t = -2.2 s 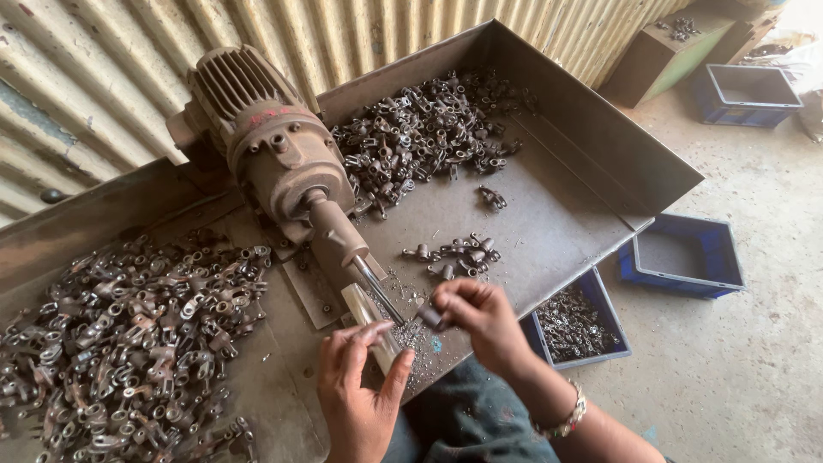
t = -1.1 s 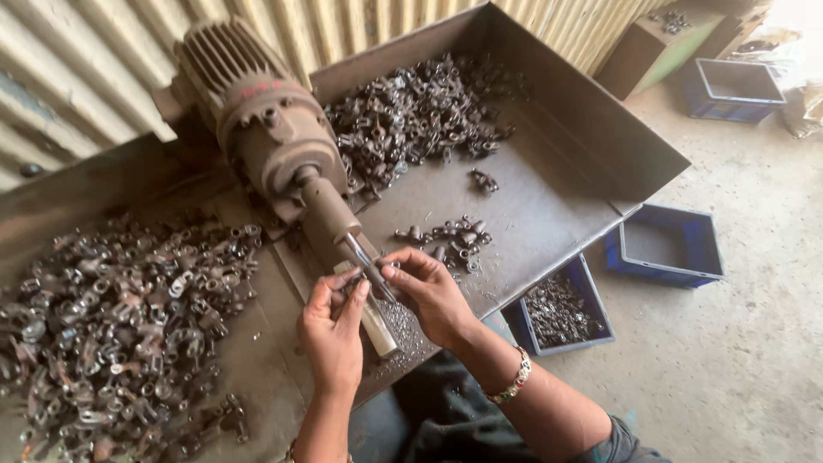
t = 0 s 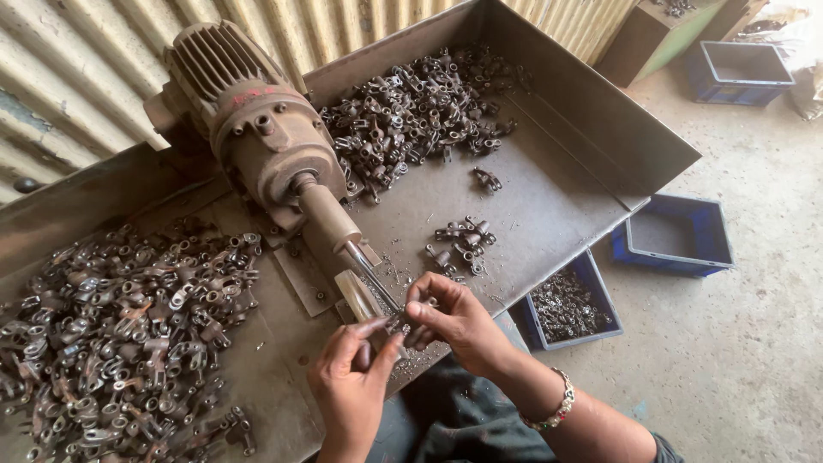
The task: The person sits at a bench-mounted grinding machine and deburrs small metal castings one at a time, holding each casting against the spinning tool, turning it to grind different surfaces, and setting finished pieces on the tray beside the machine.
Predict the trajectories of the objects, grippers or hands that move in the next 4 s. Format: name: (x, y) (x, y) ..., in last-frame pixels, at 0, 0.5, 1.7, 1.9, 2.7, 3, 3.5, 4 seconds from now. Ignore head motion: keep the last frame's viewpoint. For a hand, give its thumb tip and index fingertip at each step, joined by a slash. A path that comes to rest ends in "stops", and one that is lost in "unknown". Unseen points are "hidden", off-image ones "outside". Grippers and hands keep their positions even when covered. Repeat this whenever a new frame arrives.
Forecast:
small metal casting: (401, 322) (370, 323) hidden hidden hidden hidden hidden hidden
small metal casting: (441, 258) (441, 258) (440, 253) (423, 322) (379, 286) (403, 329) hidden hidden
small metal casting: hidden hidden hidden hidden hidden (454, 282) (447, 281) (406, 319)
left hand: (396, 337)/(381, 319) (354, 338)/(340, 326) (375, 339)/(357, 316) (408, 351)/(386, 327) (376, 298)/(367, 291) (397, 331)/(387, 324) (266, 346)/(240, 316) (400, 338)/(382, 320)
right hand: (413, 308)/(414, 306) (386, 313)/(384, 310) (430, 262)/(435, 245) (431, 302)/(432, 307) (395, 278)/(398, 281) (410, 316)/(414, 317) (437, 301)/(437, 273) (423, 318)/(416, 309)

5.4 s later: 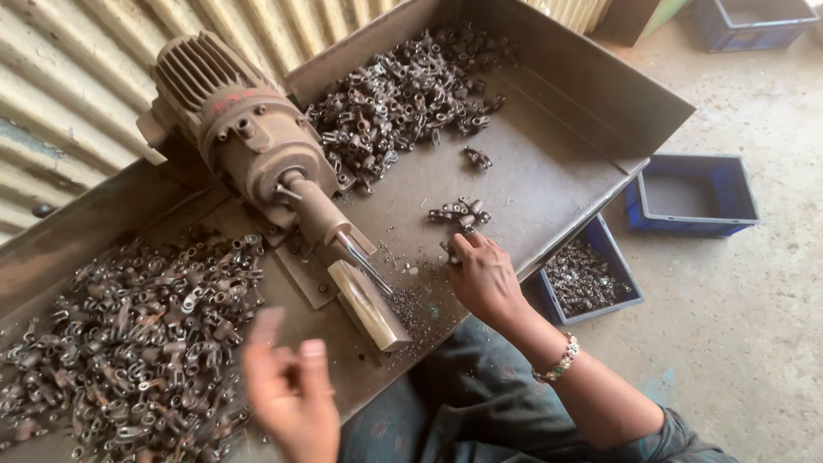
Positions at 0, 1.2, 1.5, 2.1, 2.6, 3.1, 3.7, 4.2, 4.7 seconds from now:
small metal casting: (454, 253) (410, 333) hidden hidden hidden hidden hidden hidden hidden
small metal casting: (441, 213) (441, 213) (437, 213) (389, 303) (368, 270) (340, 326) hidden hidden hidden
small metal casting: hidden hidden hidden (462, 221) (462, 221) (462, 221) (453, 251) (411, 279) (401, 302)
left hand: (313, 343)/(274, 315) (385, 333)/(373, 328) (175, 368)/(92, 376) (398, 312)/(376, 295) (373, 281)/(365, 278) (330, 327)/(326, 325) (358, 290)/(345, 277) (416, 313)/(390, 286) (407, 315)/(385, 303)
right hand: (449, 266)/(454, 248) (420, 322)/(417, 314) (443, 217)/(430, 195) (391, 289)/(401, 289) (371, 249)/(390, 260) (442, 319)/(436, 299) (453, 259)/(458, 235) (434, 278)/(432, 270) (428, 287)/(421, 287)

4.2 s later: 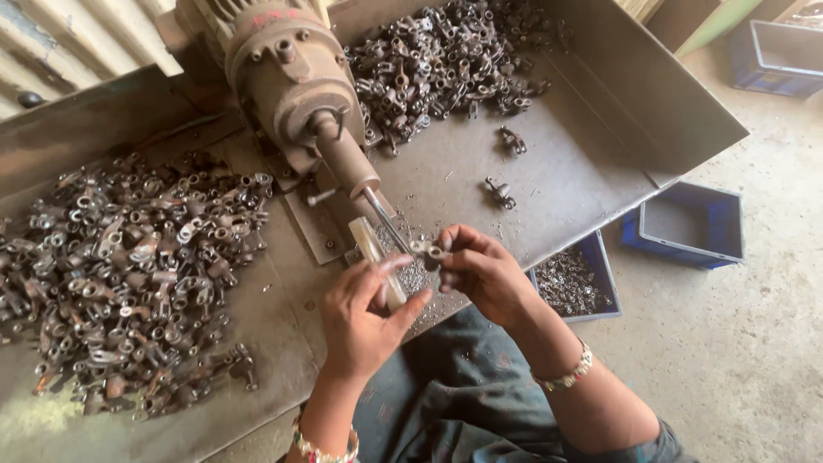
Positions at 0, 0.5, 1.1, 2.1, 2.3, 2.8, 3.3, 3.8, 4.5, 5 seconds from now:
small metal casting: (428, 253) (417, 274) (405, 260) hidden hidden hidden hidden hidden hidden hidden
small metal casting: (499, 194) (499, 194) (499, 194) (495, 197) (456, 241) (422, 274) (424, 294) (417, 276) (395, 232) hidden
left hand: (428, 288)/(408, 257) (417, 289)/(397, 272) (400, 276)/(388, 265) (275, 264)/(241, 240) (400, 283)/(391, 267) (423, 288)/(409, 282) (434, 310)/(415, 282) (412, 281)/(395, 273) (387, 242)/(376, 240) (189, 268)/(148, 245)
right hand: (448, 257)/(446, 248) (441, 265)/(433, 263) (427, 262)/(423, 250) (485, 203)/(493, 188) (464, 245)/(453, 232) (439, 268)/(438, 258) (448, 259)/(457, 276) (434, 266)/(432, 269) (411, 225)/(409, 229) (490, 155)/(513, 122)

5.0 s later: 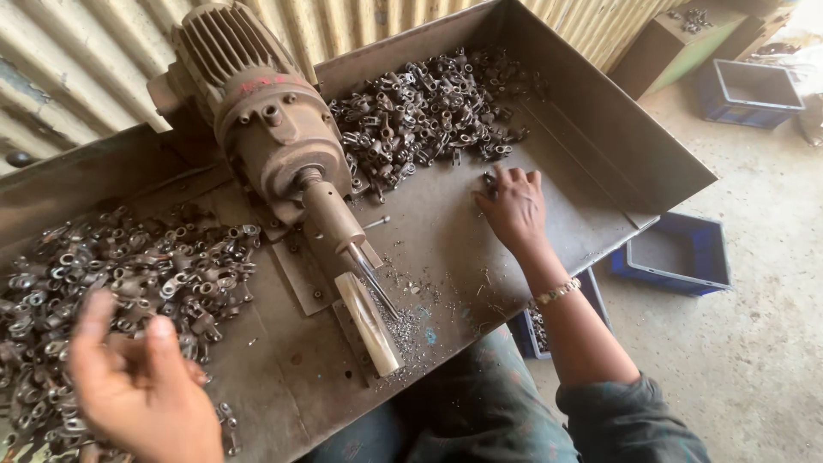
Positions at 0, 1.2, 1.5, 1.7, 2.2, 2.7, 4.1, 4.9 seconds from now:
small metal casting: (491, 181) (389, 299) (376, 281) (397, 331) hidden hidden hidden hidden
small metal casting: hidden hidden hidden hidden (497, 149) (487, 181) (396, 316) (407, 358)
left hand: (172, 328)/(130, 305) (386, 318)/(378, 311) (371, 291)/(363, 288) (400, 331)/(385, 331) (228, 322)/(225, 337) (344, 334)/(341, 328) (388, 326)/(378, 322) (401, 359)/(390, 352)
right hand: (475, 194)/(496, 163) (410, 301)/(404, 293) (397, 281)/(392, 274) (413, 322)/(414, 315) (488, 173)/(484, 159) (497, 198)/(476, 171) (413, 319)/(409, 306) (417, 348)/(417, 340)

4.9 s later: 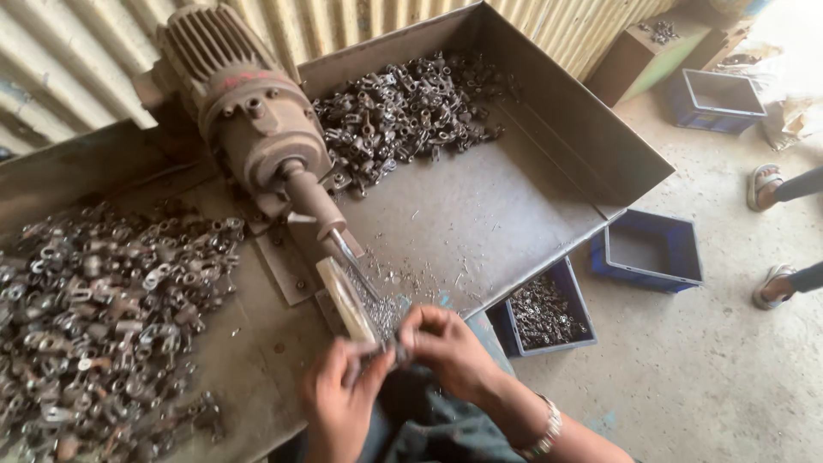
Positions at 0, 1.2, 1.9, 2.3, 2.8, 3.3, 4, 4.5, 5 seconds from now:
small metal casting: hidden hidden (419, 307) (392, 302) (381, 305) (356, 265) (304, 344) hidden hidden
small metal casting: hidden hidden hidden hidden hidden hidden (479, 217) (396, 304) (376, 284)
left hand: (384, 350)/(374, 344) (307, 313)/(289, 290) (404, 330)/(392, 300) (383, 315)/(365, 307) (376, 316)/(366, 309) (352, 281)/(346, 278) (310, 329)/(320, 324) (399, 322)/(375, 305) (371, 290)/(359, 284)
right hand: (399, 337)/(399, 330) (444, 214)/(439, 189) (424, 309)/(416, 283) (410, 300)/(410, 290) (396, 294)/(399, 294) (372, 264)/(373, 265) (471, 217)/(477, 198) (411, 305)/(409, 294) (396, 272)/(394, 272)

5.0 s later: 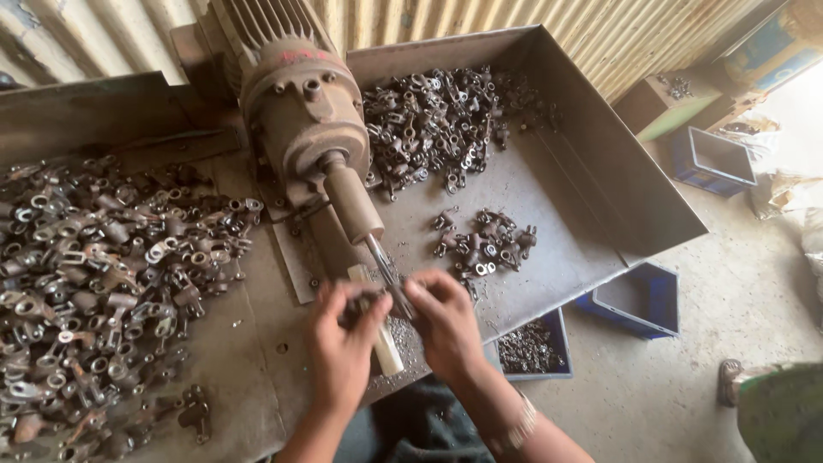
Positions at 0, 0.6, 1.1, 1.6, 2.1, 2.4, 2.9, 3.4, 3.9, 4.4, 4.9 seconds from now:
small metal casting: (392, 296) (351, 349) hidden hidden hidden hidden hidden hidden hidden hidden hidden
small metal casting: (484, 269) (486, 268) (446, 319) (414, 330) (408, 329) (390, 328) (372, 333) (410, 331) (282, 336) hidden hidden
small metal casting: hidden (465, 282) (465, 282) (465, 282) (465, 282) (465, 282) (465, 282) (465, 282) (451, 286) (419, 326) (403, 333)
left hand: (389, 303)/(377, 294) (330, 331)/(347, 330) (398, 349)/(386, 334) (411, 345)/(387, 320) (395, 330)/(385, 315) (370, 341)/(357, 325) (337, 332)/(330, 319) (396, 336)/(384, 329) (305, 336)/(295, 304) (403, 340)/(385, 310) (394, 340)/(379, 320)
right hand: (413, 287)/(410, 286) (478, 281)/(478, 258) (462, 312)/(444, 304) (414, 342)/(431, 319) (423, 316)/(420, 321) (407, 332)/(407, 330) (396, 325)/(392, 325) (419, 316)/(419, 321) (447, 298)/(449, 275) (433, 322)/(424, 312) (419, 334)/(419, 325)

